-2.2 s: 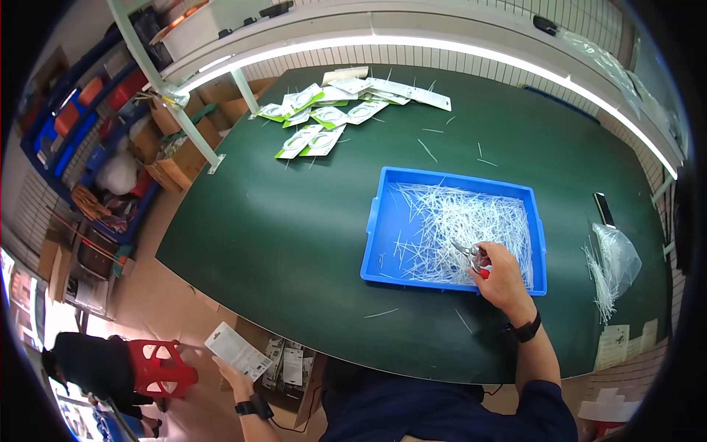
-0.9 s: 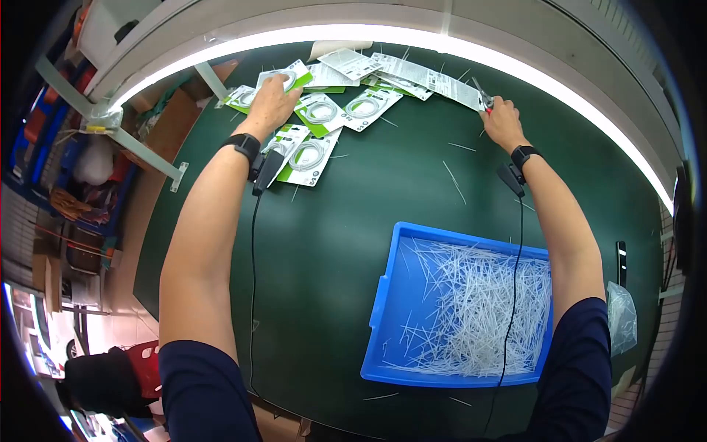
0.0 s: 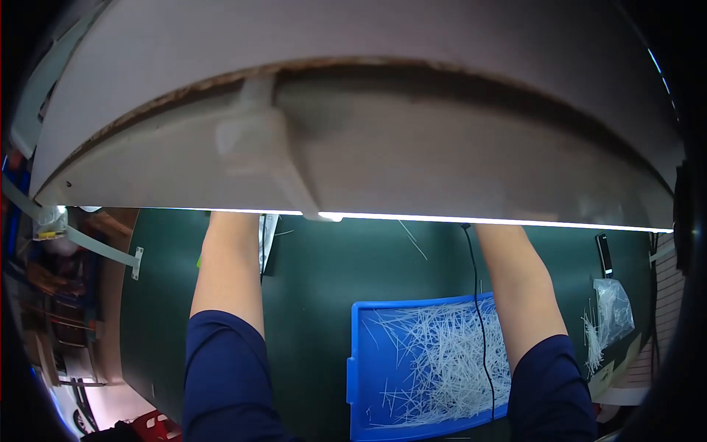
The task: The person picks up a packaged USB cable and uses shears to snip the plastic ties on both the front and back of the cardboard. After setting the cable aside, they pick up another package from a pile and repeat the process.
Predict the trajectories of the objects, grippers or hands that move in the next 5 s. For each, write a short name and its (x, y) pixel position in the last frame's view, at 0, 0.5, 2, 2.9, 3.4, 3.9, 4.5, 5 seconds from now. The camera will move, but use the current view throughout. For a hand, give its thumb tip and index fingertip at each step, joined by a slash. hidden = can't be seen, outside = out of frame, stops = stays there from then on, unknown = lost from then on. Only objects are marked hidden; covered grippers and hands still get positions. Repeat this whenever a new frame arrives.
red-handled shears: (402, 180) (381, 210) (326, 134) (307, 188) hidden hidden (545, 392) (496, 422)
carded USB cable package: hidden hidden (343, 115) (286, 220) hidden hidden (322, 227) (322, 227)
carded USB cable package: hidden hidden (214, 254) hidden hidden hidden (208, 373) (208, 373)
left hand: (271, 142)/(259, 135) (288, 183)/(276, 171) (216, 223)/(209, 203) (204, 199)/(207, 183) unknown
right hand: (439, 173)/(446, 156) (384, 223)/(380, 204) (323, 144)/(328, 127) (301, 197)/(294, 186) unknown

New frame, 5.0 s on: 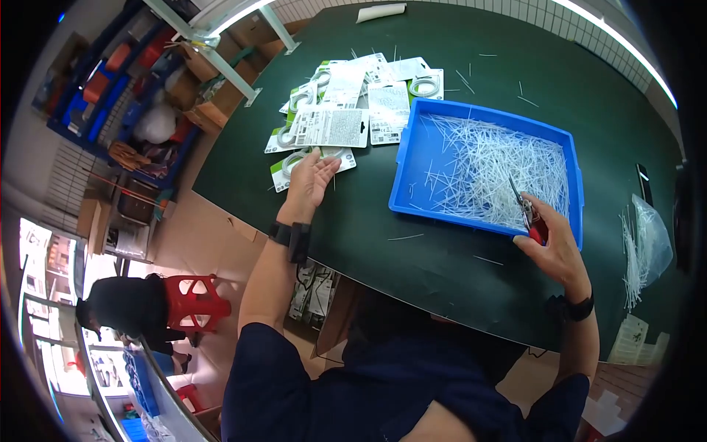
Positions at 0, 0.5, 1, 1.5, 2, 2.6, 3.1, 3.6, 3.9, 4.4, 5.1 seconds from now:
red-handled shears: (529, 214) (501, 219) (495, 226) (534, 196) (539, 192) (514, 208) (515, 210) (515, 207) (510, 210) (511, 215) (504, 215)
carded USB cable package: (330, 127) (332, 124) (332, 118) (334, 112) (475, 173) (477, 212) (480, 218) (480, 221) (476, 222) (461, 195) (467, 195)
left hand: (313, 147)/(322, 153) (322, 130)/(323, 138) (321, 124)/(322, 128) (308, 107)/(317, 104) (462, 124)/(474, 133) (480, 171)/(487, 183) (485, 175)/(492, 189) (484, 177)/(494, 190) (484, 179)/(492, 191) (454, 150)/(465, 155) (456, 157)/(469, 161)
right hand: (522, 244)/(523, 197) (504, 238)/(511, 196) (500, 244)/(503, 206) (525, 214)/(526, 178) (535, 213)/(543, 176) (516, 234)/(524, 192) (518, 237)/(524, 197) (520, 233)/(523, 192) (515, 236)/(518, 198) (517, 239)/(520, 200) (506, 241)/(515, 203)

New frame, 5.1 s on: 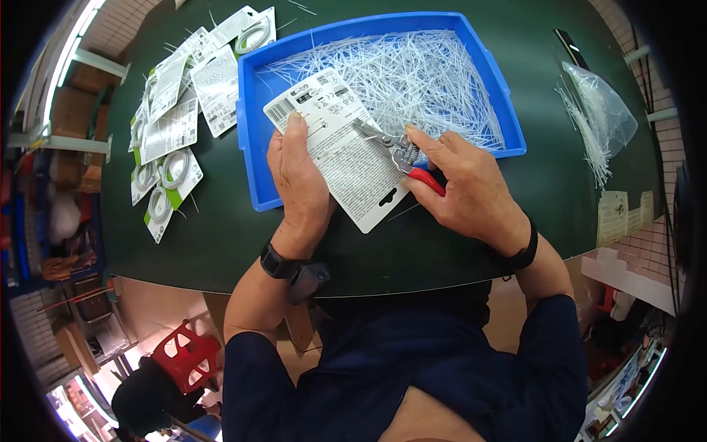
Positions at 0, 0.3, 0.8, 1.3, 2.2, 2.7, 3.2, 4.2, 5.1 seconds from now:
red-handled shears: (400, 152) (395, 160) (375, 175) (381, 169) (330, 181) (334, 167) (357, 161) (479, 53) (431, 92)
carded USB cable package: (337, 149) (335, 148) (335, 149) (343, 143) (250, 170) (268, 175) (285, 175) (310, 178) hidden
left hand: (295, 112)/(320, 104) (293, 110)/(318, 102) (295, 116)/(321, 106) (302, 108)/(324, 95) (248, 96)/(272, 129) (263, 98)/(302, 128) (293, 114)/(329, 122) (321, 117)/(361, 122) (168, 294)/(164, 285)
right hand: (418, 184)/(410, 131) (413, 191)/(402, 137) (400, 203)/(381, 149) (404, 196)/(391, 144) (367, 214)/(337, 149) (370, 202)/(344, 137) (390, 190)/(364, 128) (435, 95)/(442, 63) (422, 110)/(426, 89)

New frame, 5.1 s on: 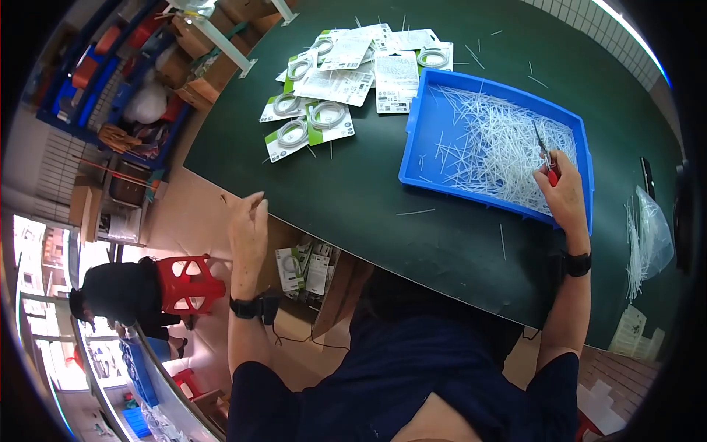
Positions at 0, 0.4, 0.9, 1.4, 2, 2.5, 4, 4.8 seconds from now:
red-handled shears: (549, 164) (539, 163) (548, 161) (539, 169) (524, 176) (518, 180) (507, 195) (496, 195)
carded USB cable package: (329, 120) (330, 120) (322, 95) (461, 137) (487, 185) (488, 191) (474, 169) (474, 167)
left hand: (263, 204)/(261, 196) (306, 138)/(327, 114) (315, 97)/(327, 83) (444, 80)/(456, 84) (489, 134)/(500, 144) (491, 138)/(502, 148) (462, 124)/(475, 129) (461, 126)/(472, 125)
right hand: (539, 173)/(546, 160) (533, 178)/(541, 160) (534, 172)/(542, 142) (532, 189)/(544, 146) (522, 205)/(533, 162) (519, 208)/(524, 168) (511, 221)/(515, 177) (499, 220)/(505, 180)

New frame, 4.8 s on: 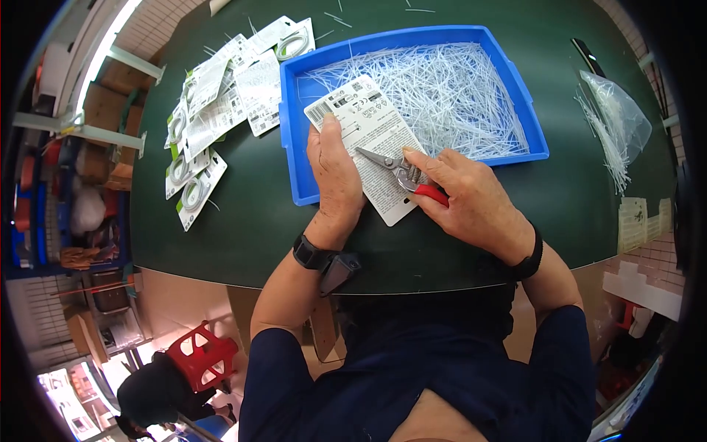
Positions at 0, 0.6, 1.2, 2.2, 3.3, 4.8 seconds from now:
red-handled shears: (404, 173) (449, 124) (386, 167) (395, 170) (441, 155) (469, 124)
carded USB cable package: (369, 149) (313, 139) (321, 169) (326, 172) (388, 198) (406, 207)
left hand: (326, 116)/(343, 104) (309, 99)/(330, 92) (328, 122)/(360, 138) (333, 125)/(357, 139) (426, 166)/(436, 177) (424, 150)/(437, 175)
right hand: (421, 198)/(406, 151) (450, 163)/(456, 103) (405, 208)/(399, 140) (412, 208)/(408, 145) (435, 161)/(442, 125) (435, 159)/(446, 131)

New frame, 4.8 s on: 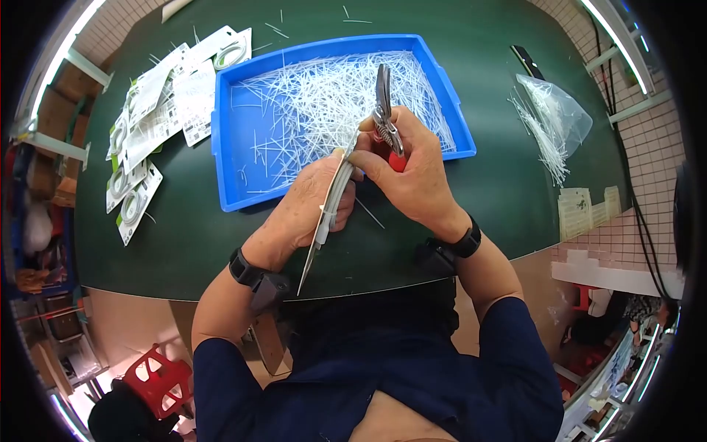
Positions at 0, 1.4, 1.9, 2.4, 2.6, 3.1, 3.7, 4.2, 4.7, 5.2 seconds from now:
red-handled shears: (387, 124) (397, 116) (405, 112) (364, 149) (361, 142) (363, 138) (351, 157) (348, 169) (340, 172) (328, 164)
carded USB cable package: (330, 210) (174, 351) hidden hidden hidden hidden hidden hidden hidden hidden
carded USB cable package: (138, 203) (138, 203) (137, 192) (191, 161) (265, 122) (290, 118) (288, 135) (284, 133) (280, 132) (286, 131)
left hand: (344, 152)/(357, 176) (137, 326)/(143, 330) (141, 202)/(129, 190) (164, 160)/(181, 136) (241, 119)/(258, 99) (269, 116)/(277, 97) (270, 116)/(281, 104) unknown
right hand: (353, 160)/(363, 132) (390, 130)/(398, 104) (389, 129)/(394, 92) (361, 170)/(356, 104) (372, 174)/(369, 110) (372, 165)/(371, 108) (367, 177)/(358, 131) (366, 189)/(347, 146) (356, 196)/(341, 150) (345, 191)/(332, 141)

